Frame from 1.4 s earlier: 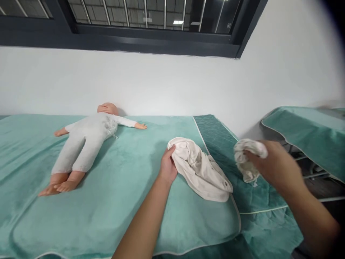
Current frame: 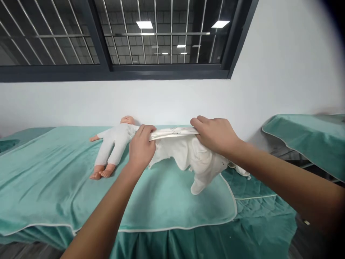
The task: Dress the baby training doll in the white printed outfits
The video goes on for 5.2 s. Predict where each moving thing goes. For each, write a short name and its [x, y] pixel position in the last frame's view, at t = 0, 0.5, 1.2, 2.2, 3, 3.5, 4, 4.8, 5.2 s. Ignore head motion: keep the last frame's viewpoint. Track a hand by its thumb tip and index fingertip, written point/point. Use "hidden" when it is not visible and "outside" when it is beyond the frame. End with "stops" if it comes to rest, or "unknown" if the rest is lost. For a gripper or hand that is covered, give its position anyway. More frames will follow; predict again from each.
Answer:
white printed baby shirt: [186, 153] [183, 157] [174, 169] [175, 153] [175, 151] [175, 152] [175, 154] [172, 153] [169, 153]
left hand: [152, 137]/[158, 131] [148, 141]/[140, 147] [166, 159]/[168, 157] [165, 141]/[157, 134] [166, 140]/[159, 135] [166, 140]/[159, 138] [166, 141]/[160, 139] unknown
right hand: [201, 131]/[196, 128] [217, 142]/[217, 141] [179, 157]/[176, 154] [187, 145]/[185, 134] [180, 140]/[185, 134] [179, 142]/[184, 137] [180, 142]/[183, 139] [159, 133]/[158, 134] [160, 136]/[162, 139]

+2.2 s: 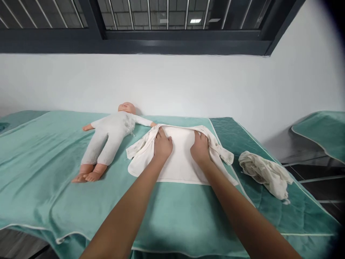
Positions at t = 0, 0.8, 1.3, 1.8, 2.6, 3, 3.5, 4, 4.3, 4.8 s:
white printed baby shirt: [182, 155] [181, 151] [181, 152] [181, 154] [179, 155] [173, 155] [176, 157] [180, 158] stops
right hand: [198, 144]/[195, 130] [188, 137]/[194, 130] [186, 139]/[193, 132] [187, 140]/[192, 135] [163, 127]/[162, 127] [164, 130]/[165, 133] [169, 135]/[167, 132] [170, 136]/[169, 131] stops

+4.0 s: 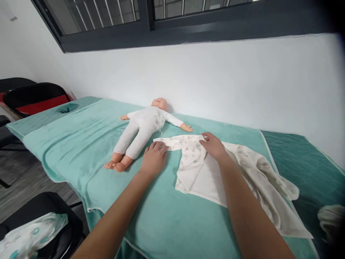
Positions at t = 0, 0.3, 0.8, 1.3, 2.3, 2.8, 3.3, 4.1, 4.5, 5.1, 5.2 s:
white printed baby shirt: [211, 173] [212, 173] [211, 173] [213, 172] [210, 169] [203, 169] [211, 171] [210, 173] [210, 173] [213, 170] [212, 170]
left hand: [164, 152]/[168, 147] [157, 146]/[161, 145] [156, 148]/[158, 142] [151, 145]/[157, 136] [169, 156]/[166, 158] [160, 159]/[161, 154] [180, 171]/[177, 177] [176, 165]/[172, 169] [173, 163]/[170, 170] [172, 160]/[170, 170] [172, 160]/[171, 169]
right hand: [201, 140]/[201, 135] [204, 141]/[201, 135] [203, 141]/[201, 135] [203, 142]/[201, 135] [194, 133]/[193, 132] [188, 142]/[186, 134] [189, 145]/[187, 135] [224, 201]/[224, 200] [235, 199]/[233, 198] [307, 182]/[289, 168] [305, 185]/[287, 169]

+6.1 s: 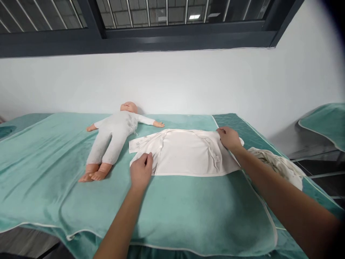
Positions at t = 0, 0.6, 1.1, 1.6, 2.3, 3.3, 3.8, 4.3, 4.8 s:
baby training doll: [116, 127] [116, 127] [116, 127] [119, 130] [182, 134] [190, 144] [195, 145] [198, 146] [197, 143]
white printed baby shirt: [184, 153] [184, 153] [178, 162] [178, 162] [178, 162] [166, 160] [167, 153] stops
left hand: [150, 155]/[152, 164] [144, 155]/[148, 163] [97, 140]/[94, 135] [104, 129]/[109, 136] [170, 135]/[171, 133] [158, 139]/[156, 139] [149, 133]/[150, 133] [156, 133]/[156, 134] [158, 135]/[156, 134]
right hand: [219, 130]/[217, 131] [216, 135]/[214, 133] [154, 122]/[158, 117] [123, 111]/[131, 114] [182, 106]/[190, 110] [158, 133]/[161, 129] [163, 129]/[167, 128] [164, 135]/[170, 132] [206, 118]/[206, 117]

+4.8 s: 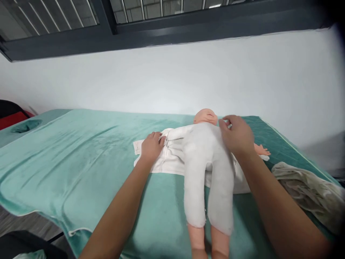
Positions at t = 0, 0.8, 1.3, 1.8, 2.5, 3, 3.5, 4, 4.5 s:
baby training doll: [208, 150] [202, 145] [198, 148] [197, 149] [197, 149] [197, 149] [197, 149] [197, 149] [188, 145]
white printed baby shirt: [174, 157] [168, 159] [219, 173] [177, 134] [179, 139] [181, 149] [176, 149] [172, 148] [217, 174]
left hand: [164, 137]/[162, 135] [177, 128]/[177, 129] [196, 120]/[201, 120] [180, 144]/[172, 135] [173, 153]/[173, 153] [162, 160]/[163, 150] [139, 142]/[147, 134] [141, 143]/[147, 130] [227, 138]/[235, 131]
right hand: [222, 121]/[221, 120] [219, 133]/[215, 128] [208, 141]/[202, 131] [208, 141]/[204, 132] [209, 141]/[204, 132] [209, 142]/[204, 132] [207, 142]/[205, 132] [206, 144]/[203, 133] [205, 144]/[202, 140]

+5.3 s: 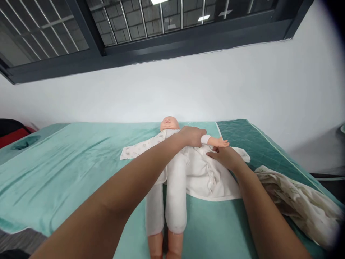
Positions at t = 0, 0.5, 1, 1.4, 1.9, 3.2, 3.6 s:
white printed baby shirt: [206, 175] [213, 159] [197, 157] [186, 153] [176, 149] [168, 156] [167, 157]
left hand: [199, 145]/[202, 140] [198, 146]/[198, 143] [191, 141]/[191, 137] [184, 129]/[187, 129] [176, 125]/[179, 124] [167, 130]/[166, 138] [154, 143]/[157, 140]
right hand: [209, 152]/[214, 153] [232, 131]/[235, 137] [200, 151]/[194, 132] [193, 163]/[186, 138] [199, 173]/[180, 157] [178, 168]/[175, 147] [177, 170]/[171, 153]

